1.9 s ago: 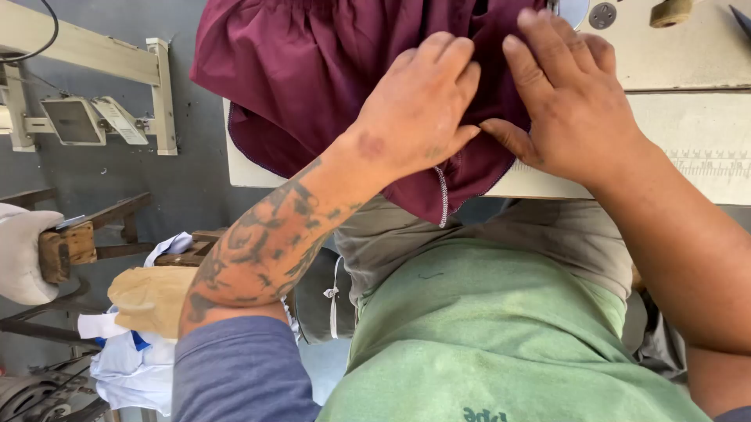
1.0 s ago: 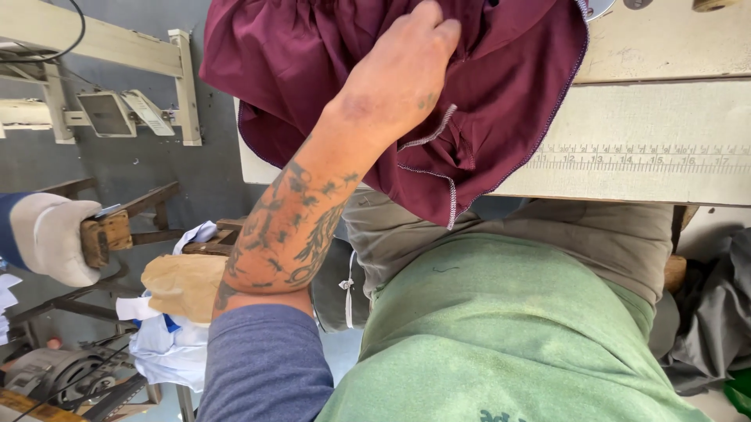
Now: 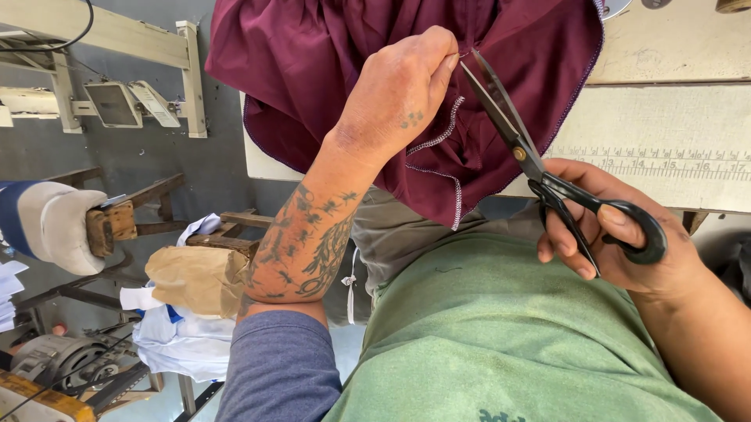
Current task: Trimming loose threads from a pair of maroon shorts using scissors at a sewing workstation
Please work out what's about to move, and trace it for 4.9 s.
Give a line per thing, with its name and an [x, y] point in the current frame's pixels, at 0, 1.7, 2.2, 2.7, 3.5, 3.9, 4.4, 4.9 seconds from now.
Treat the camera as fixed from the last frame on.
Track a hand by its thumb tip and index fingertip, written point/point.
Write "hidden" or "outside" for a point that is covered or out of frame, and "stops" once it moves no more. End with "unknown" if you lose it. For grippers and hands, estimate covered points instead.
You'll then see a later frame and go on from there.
maroon shorts: [381, 76] [394, 65] [390, 63] [385, 68] [385, 60] [385, 58] [391, 51] [394, 46]
black tailor's scissors: [535, 171] hidden outside stops
left hand: [450, 57]/[444, 64] [550, 116]/[575, 63] [508, 144]/[531, 122] [497, 155]/[515, 145] [529, 102]/[506, 100] [494, 136]/[502, 136] [549, 74]/[555, 53] [539, 86]/[541, 53]

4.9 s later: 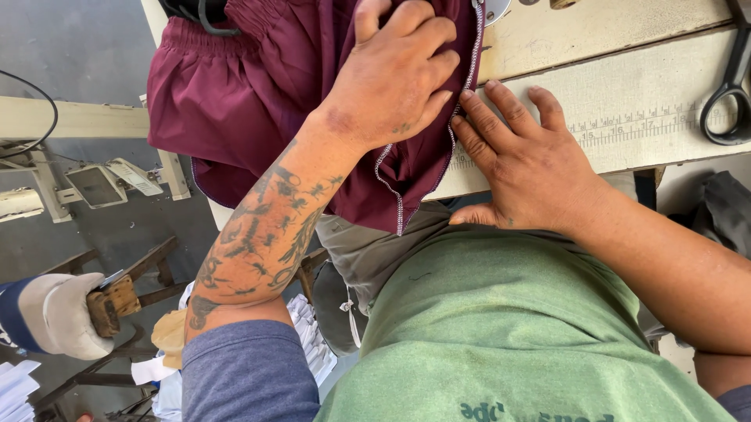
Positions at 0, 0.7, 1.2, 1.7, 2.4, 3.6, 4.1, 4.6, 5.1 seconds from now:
maroon shorts: [307, 88] [306, 86] [307, 86] [310, 87] [314, 93] [302, 124] [343, 129] [335, 131] [335, 125]
left hand: [450, 92]/[442, 63] [452, 81]/[469, 55] [452, 66]/[471, 56] [453, 59]/[476, 45] [441, 27]/[455, 17] [437, 66]/[437, 83] [473, 232]/[465, 236] [465, 148]/[463, 147] [448, 183]/[467, 172]
right hand: [446, 226]/[455, 115] [451, 225]/[457, 124] [450, 219]/[462, 126] [459, 209]/[468, 118] [481, 184]/[475, 91] [490, 136]/[482, 45] [493, 248]/[465, 160] [453, 245]/[460, 231] [490, 230]/[484, 124]

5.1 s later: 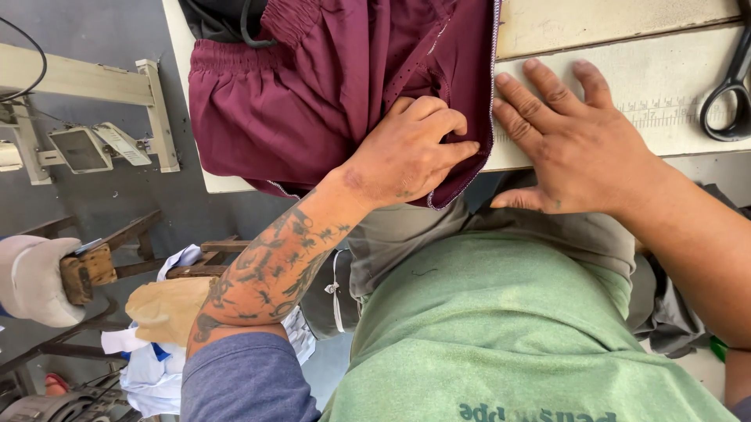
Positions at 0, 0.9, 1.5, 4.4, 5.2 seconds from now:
maroon shorts: [346, 88] [338, 81] [340, 74] [362, 56] [331, 52]
left hand: [455, 159]/[475, 149] [480, 88]/[472, 79] [469, 46]/[493, 32] [394, 8]/[396, 20] [425, 121]/[427, 74]
right hand: [492, 209]/[497, 101] [479, 206]/[483, 101] [473, 203]/[488, 108] [501, 100]/[508, 12] [440, 134]/[453, 24]

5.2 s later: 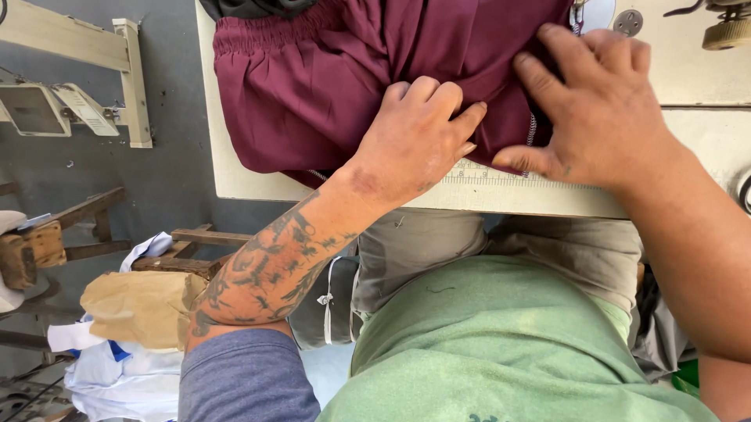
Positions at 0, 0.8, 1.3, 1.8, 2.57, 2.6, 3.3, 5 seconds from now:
maroon shorts: [387, 64] [410, 52] [419, 52] [401, 53] [404, 96] [404, 95] [420, 118] hidden
left hand: [470, 149]/[483, 103] [461, 129]/[466, 106] [429, 118]/[448, 97] [521, 78]/[507, 83] [433, 222]/[443, 160] [442, 224]/[450, 159] [392, 211]/[400, 158] unknown
right hand: [495, 169]/[523, 59] [570, 189]/[612, 102] [534, 194]/[566, 108] [536, 81]/[549, 65] [538, 174]/[564, 118] [534, 179]/[567, 112] [514, 222]/[541, 115] unknown

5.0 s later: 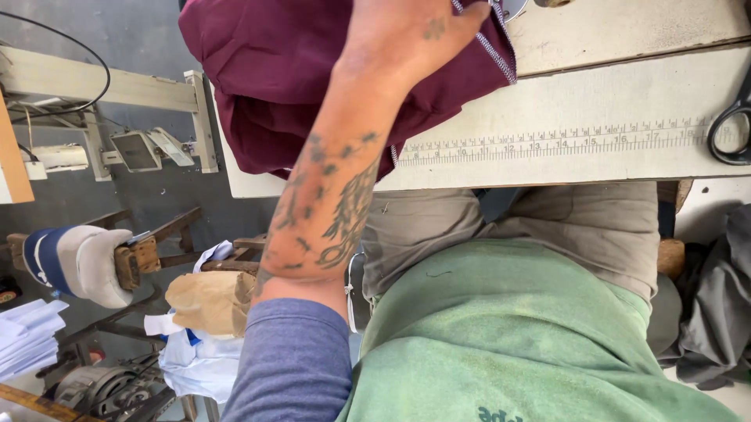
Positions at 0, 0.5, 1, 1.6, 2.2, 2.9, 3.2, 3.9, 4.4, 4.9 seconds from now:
maroon shorts: hidden hidden [325, 108] [306, 132] [294, 125] [288, 131] [304, 139] [272, 141] [269, 140] [265, 147]

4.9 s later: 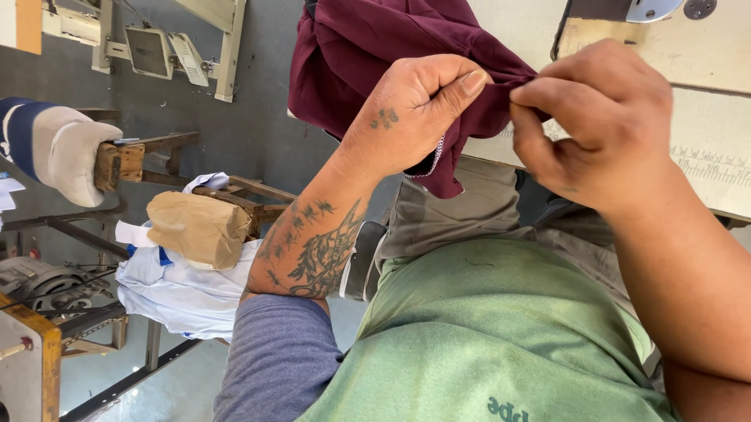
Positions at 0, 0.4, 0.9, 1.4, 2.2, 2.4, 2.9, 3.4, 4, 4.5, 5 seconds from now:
maroon shorts: [381, 59] [380, 61] [383, 57] [399, 70] [405, 68] [404, 69] [406, 69] [410, 67] stops
left hand: [482, 75]/[453, 113] [499, 87]/[485, 114] [495, 116]/[490, 97] [470, 126]/[475, 134] [494, 136]/[479, 148] [495, 143]/[490, 150] [499, 154]/[492, 149] [492, 150]/[490, 148] [488, 151]/[476, 149] [492, 157]/[489, 152] [487, 151]/[477, 147]
right hand: [520, 93]/[522, 95] [516, 86]/[516, 99] [517, 102]/[522, 93] [535, 136]/[549, 133] [540, 134]/[538, 137] [531, 139]/[531, 142] [570, 130]/[563, 138] [531, 141]/[529, 145] [571, 137]/[574, 138] [533, 139]/[531, 146] [584, 129]/[587, 126]

